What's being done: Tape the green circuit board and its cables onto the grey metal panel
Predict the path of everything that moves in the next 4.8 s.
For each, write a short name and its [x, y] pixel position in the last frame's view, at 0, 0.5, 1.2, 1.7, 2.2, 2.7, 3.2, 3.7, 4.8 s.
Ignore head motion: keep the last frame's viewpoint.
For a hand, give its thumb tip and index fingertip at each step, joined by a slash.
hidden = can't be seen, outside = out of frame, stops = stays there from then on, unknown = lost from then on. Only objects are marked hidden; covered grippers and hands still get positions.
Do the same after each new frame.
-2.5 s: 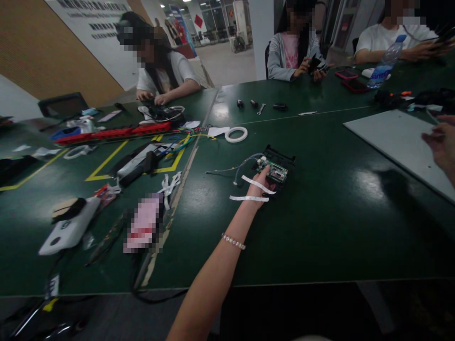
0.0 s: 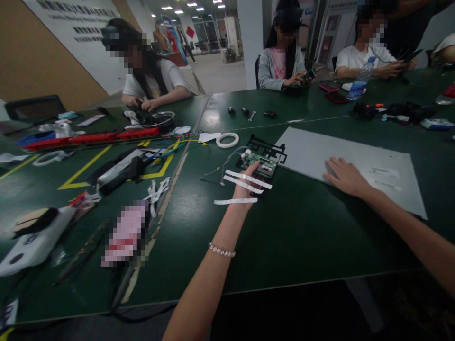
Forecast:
green circuit board in black bracket with cables: [262, 162] [270, 171] [280, 180] [283, 184] [296, 184] [290, 178] [289, 180] [287, 186] hidden
grey metal panel: [345, 168] [294, 182] [292, 193] stops
white tape strip: [249, 178] [253, 183] [270, 190] [267, 191] [269, 191] [270, 193] [268, 194] [270, 198] [279, 187]
white tape strip: [243, 184] [248, 187] [266, 193] [262, 192] [264, 193] [264, 195] [261, 197] [264, 202] hidden
white tape strip: [235, 201] [235, 201] [254, 207] [249, 202] [252, 207] [251, 204] [248, 207] [248, 207] hidden
left hand: [259, 162]/[261, 162] [269, 169]/[267, 168] [275, 182]/[264, 168] [277, 180]/[275, 179] [275, 175]/[276, 183] [280, 184]/[277, 172] [281, 192]/[279, 174] [287, 192]/[282, 172] unknown
right hand: [326, 175]/[327, 162] [296, 202]/[287, 185] [303, 186]/[296, 172] [306, 194]/[299, 180] [318, 176]/[316, 167] [300, 192]/[296, 170] [300, 190]/[296, 174] [300, 197]/[294, 177] [291, 188]/[287, 188]

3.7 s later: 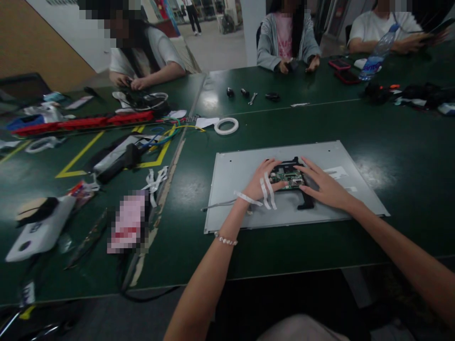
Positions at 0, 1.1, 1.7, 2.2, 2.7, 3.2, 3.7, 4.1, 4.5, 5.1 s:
white tape strip: [270, 190] [281, 180] [310, 150] [298, 162] [300, 166] [301, 166] stops
white tape strip: [264, 193] hidden [270, 183] [279, 175] [279, 173] [280, 170] [281, 167] [283, 166] [287, 166] [308, 180]
white tape strip: [248, 199] hidden [252, 192] [265, 185] [264, 182] [265, 178] [267, 175] [269, 171] [269, 178] [243, 212]
right hand: [301, 190]/[296, 168] [293, 182]/[289, 181] [316, 158]/[314, 159] [302, 163]/[301, 155] [307, 168]/[304, 159] [313, 174]/[311, 163] [315, 186]/[307, 172] [320, 198]/[313, 180] [326, 185]/[315, 179] [327, 183]/[324, 180]

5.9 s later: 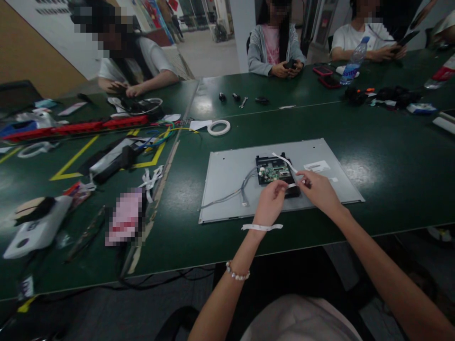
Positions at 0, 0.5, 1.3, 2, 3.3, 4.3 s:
white tape strip: [262, 227] [267, 240] [252, 210] [247, 181] stops
left hand: [283, 190]/[291, 188] [291, 200]/[293, 188] [274, 170]/[283, 168] [233, 171]/[238, 168] [253, 187]/[249, 173] [244, 205]/[231, 184]
right hand: [300, 183]/[296, 176] [306, 183]/[305, 176] [284, 208]/[277, 198] [266, 192]/[261, 190] [271, 206]/[265, 194] [322, 211]/[312, 184]

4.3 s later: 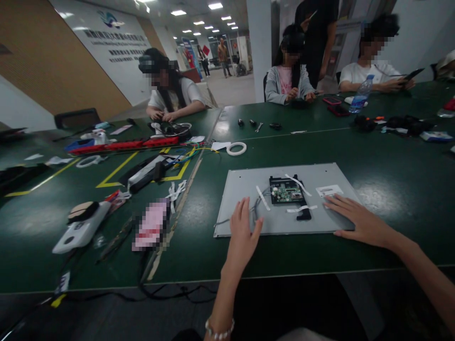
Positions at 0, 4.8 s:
left hand: [260, 219]/[250, 199] [278, 188]/[280, 179]

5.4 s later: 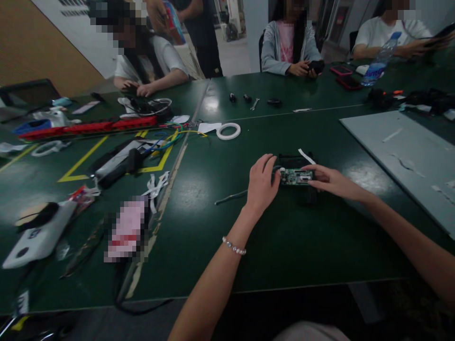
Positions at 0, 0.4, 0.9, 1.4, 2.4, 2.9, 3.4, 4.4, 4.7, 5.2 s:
grey metal panel: [411, 161] [411, 161] [411, 161] [411, 161] [411, 161] [411, 161] [411, 161] [411, 161] [411, 161] [429, 169]
white tape strip: [307, 157] [307, 166] [304, 165] stops
white tape strip: [408, 167] [408, 167] [410, 165] [415, 169] [264, 200] [263, 196] [263, 197] [263, 201] [261, 200] [261, 197]
white tape strip: [392, 135] [392, 135] [392, 135] [392, 135] [392, 135] [392, 135] [390, 133] [271, 191] [275, 195] [275, 193]
left hand: [278, 173]/[279, 158] [290, 188]/[291, 172] [288, 187]/[288, 173] [288, 187]/[288, 172] [287, 188]/[287, 172] [288, 187]/[287, 171] [288, 188]/[286, 172] stops
right hand: [311, 184]/[303, 169] [315, 172]/[311, 159] [413, 165]/[418, 164] [420, 170]/[431, 166] [280, 201]/[281, 174] [412, 119]/[408, 123] [394, 127]/[392, 126] [271, 193]/[275, 165] [344, 167]/[343, 154] [377, 165]/[383, 156]

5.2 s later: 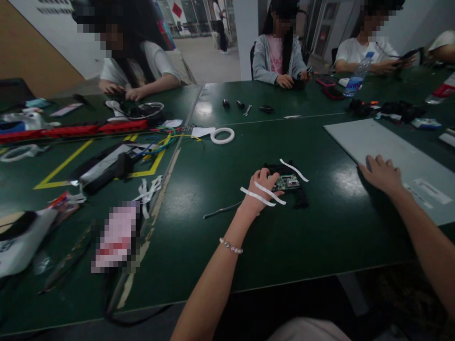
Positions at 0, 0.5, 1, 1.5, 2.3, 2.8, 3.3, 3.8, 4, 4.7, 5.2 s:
green circuit board in black bracket with cables: [284, 183] [284, 175] [279, 167] [289, 179] stops
grey metal panel: [398, 168] [348, 170] [306, 183] [287, 192] stops
white tape strip: [295, 170] [294, 161] [291, 155] [300, 169] [297, 169] stops
white tape strip: [257, 197] [251, 193] [245, 190] [261, 199] stops
white tape strip: [269, 193] [264, 189] [257, 184] [273, 195] stops
left hand: [281, 192]/[278, 176] [280, 187]/[278, 171] [275, 181]/[272, 165] [287, 193]/[285, 176] [286, 193]/[281, 176] [287, 194]/[287, 176] stops
right hand: [359, 167]/[364, 159] [331, 187]/[327, 170] [312, 221]/[297, 201] [341, 188]/[336, 173] [330, 189]/[325, 174] [304, 165]/[291, 161] [294, 167]/[283, 165] [300, 167]/[287, 165] [296, 165]/[283, 163] [310, 186]/[299, 174] [317, 195]/[307, 181]

